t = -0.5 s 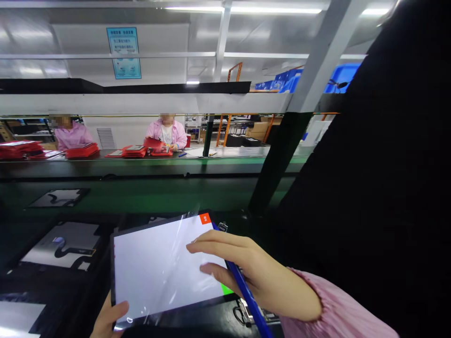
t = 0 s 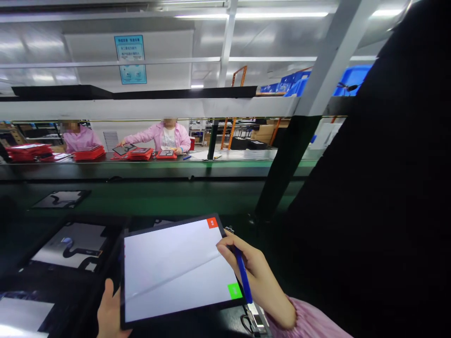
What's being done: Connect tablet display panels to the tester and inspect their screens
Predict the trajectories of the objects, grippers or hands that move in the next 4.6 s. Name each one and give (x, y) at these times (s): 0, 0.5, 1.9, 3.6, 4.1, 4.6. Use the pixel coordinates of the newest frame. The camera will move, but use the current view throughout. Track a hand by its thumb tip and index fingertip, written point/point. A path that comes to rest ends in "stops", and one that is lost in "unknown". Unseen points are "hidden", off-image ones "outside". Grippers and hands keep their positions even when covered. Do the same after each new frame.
tablet display panel: (180, 268) (193, 255) (194, 265) (183, 260) (185, 290) (188, 326)
blue pen: (242, 274) (272, 266) (272, 269) (266, 295) (273, 327) hidden
left hand: (113, 274)/(135, 266) (146, 255)/(154, 250) (150, 262)/(158, 259) (147, 259)/(147, 258) unknown
right hand: (219, 244)/(219, 256) (238, 229)/(238, 231) (251, 236)/(250, 234) (252, 276)/(247, 268) outside unknown

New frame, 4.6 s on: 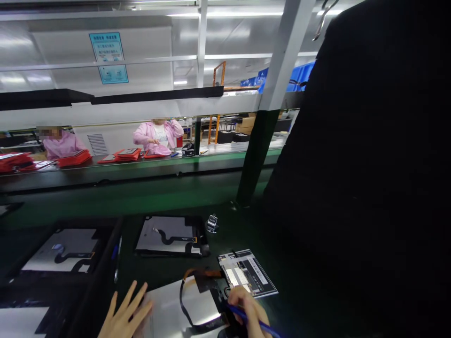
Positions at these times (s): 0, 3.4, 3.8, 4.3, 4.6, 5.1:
tablet display panel: (180, 308) (142, 196) stops
tablet display panel: (171, 236) (174, 248) (173, 286) (176, 283) (172, 275) (171, 274)
blue pen: hidden (255, 257) (256, 266) (223, 264) (225, 266) (224, 270)
orange tester flex cable: (210, 274) (231, 262) (226, 265) (197, 260) (199, 261) (199, 264)
left hand: (131, 321)/(153, 301) (178, 234)/(176, 228) (151, 290)/(170, 269) (172, 270)/(172, 245) (194, 264)/(188, 258) (196, 266)/(187, 265)

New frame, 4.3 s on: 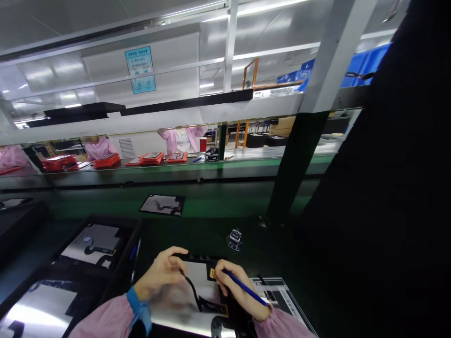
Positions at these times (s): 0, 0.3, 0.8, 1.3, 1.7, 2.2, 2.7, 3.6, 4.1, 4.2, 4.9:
tablet display panel: (189, 298) (186, 289) (185, 289) (187, 291) (187, 291) (186, 291) (186, 290) (185, 292) (187, 291) (187, 290) (190, 288)
blue pen: (245, 287) (247, 290) (246, 295) (245, 295) (244, 295) (240, 299) (237, 304) (245, 297) (276, 311) (277, 311) (268, 305)
orange tester flex cable: (214, 275) (217, 278) (217, 281) (216, 280) (216, 281) (215, 281) (213, 283) (220, 288) (224, 284) stops
left hand: (187, 281)/(188, 254) (210, 279)/(205, 271) (213, 282)/(203, 278) (211, 279)/(202, 276) (211, 279)/(202, 277) (214, 283)/(203, 278) (211, 282)/(198, 278) (214, 291)/(203, 276) unknown
right hand: (215, 267)/(221, 282) (218, 267)/(225, 283) (215, 271)/(222, 285) (216, 270)/(221, 284) (215, 271)/(221, 285) (216, 274)/(219, 285) (215, 278)/(219, 290) (221, 272)/(221, 278) (264, 287)/(255, 279) (263, 284)/(256, 276) (246, 270)/(245, 258)

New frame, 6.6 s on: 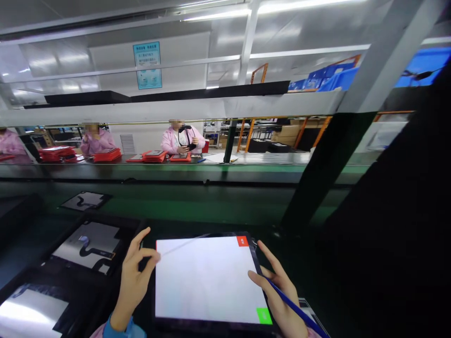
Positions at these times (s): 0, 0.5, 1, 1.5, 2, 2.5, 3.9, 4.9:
tablet display panel: (210, 282) (216, 269) (206, 259) (197, 247) (210, 275) (224, 276) (217, 270) (202, 259)
blue pen: (296, 309) (314, 317) (304, 308) (284, 306) (326, 327) (317, 309) (320, 321) outside
left hand: (156, 254)/(158, 261) (167, 290)/(155, 232) (166, 280)/(165, 250) (166, 267)/(158, 246) (164, 268)/(166, 254) (153, 253)/(180, 255) (160, 258)/(178, 257) (163, 259)/(167, 255)
right hand: (251, 265)/(260, 241) (260, 268)/(263, 276) (258, 275)/(253, 276) (260, 307)/(247, 304) (274, 287)/(264, 279) (272, 264)/(270, 265) (284, 264)/(297, 262) (292, 300)/(286, 290)

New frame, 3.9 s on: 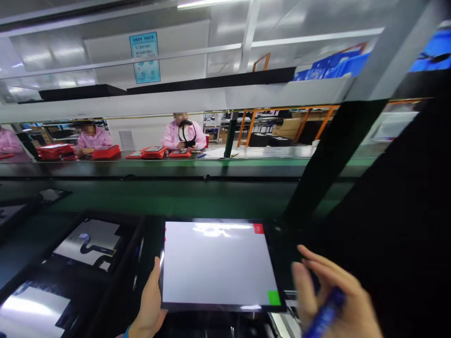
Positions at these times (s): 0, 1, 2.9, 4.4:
tablet display panel: (218, 265) (208, 257) outside outside
blue pen: (324, 316) (315, 331) hidden outside
orange tester flex cable: hidden hidden (251, 313) (236, 308)
left hand: (160, 254)/(178, 253) (163, 255)/(167, 250) (152, 317)/(150, 318) (213, 299)/(217, 302)
right hand: (287, 259)/(301, 257) (294, 293)/(288, 283) unknown

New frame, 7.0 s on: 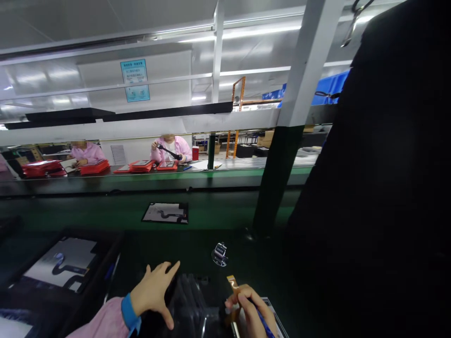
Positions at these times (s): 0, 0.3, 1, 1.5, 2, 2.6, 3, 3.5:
tablet display panel: (194, 305) (181, 312) (169, 308) (162, 308) stops
blue pen: (265, 323) (274, 335) (260, 336) (231, 318) (231, 328) (226, 331) stops
orange tester flex cable: (233, 286) (241, 289) (223, 294) (196, 297) (195, 312) (195, 311) stops
left hand: (175, 323)/(180, 258) (169, 304)/(172, 271) outside/(166, 314) (184, 298)/(189, 278) (183, 297)/(187, 298) (186, 303)/(188, 306) stops
right hand: (241, 288)/(236, 307) (245, 287)/(239, 304) (228, 292)/(226, 309) (198, 291)/(206, 307) (194, 301)/(199, 306) (194, 298)/(197, 305) (193, 298)/(197, 304) (194, 294)/(195, 299)

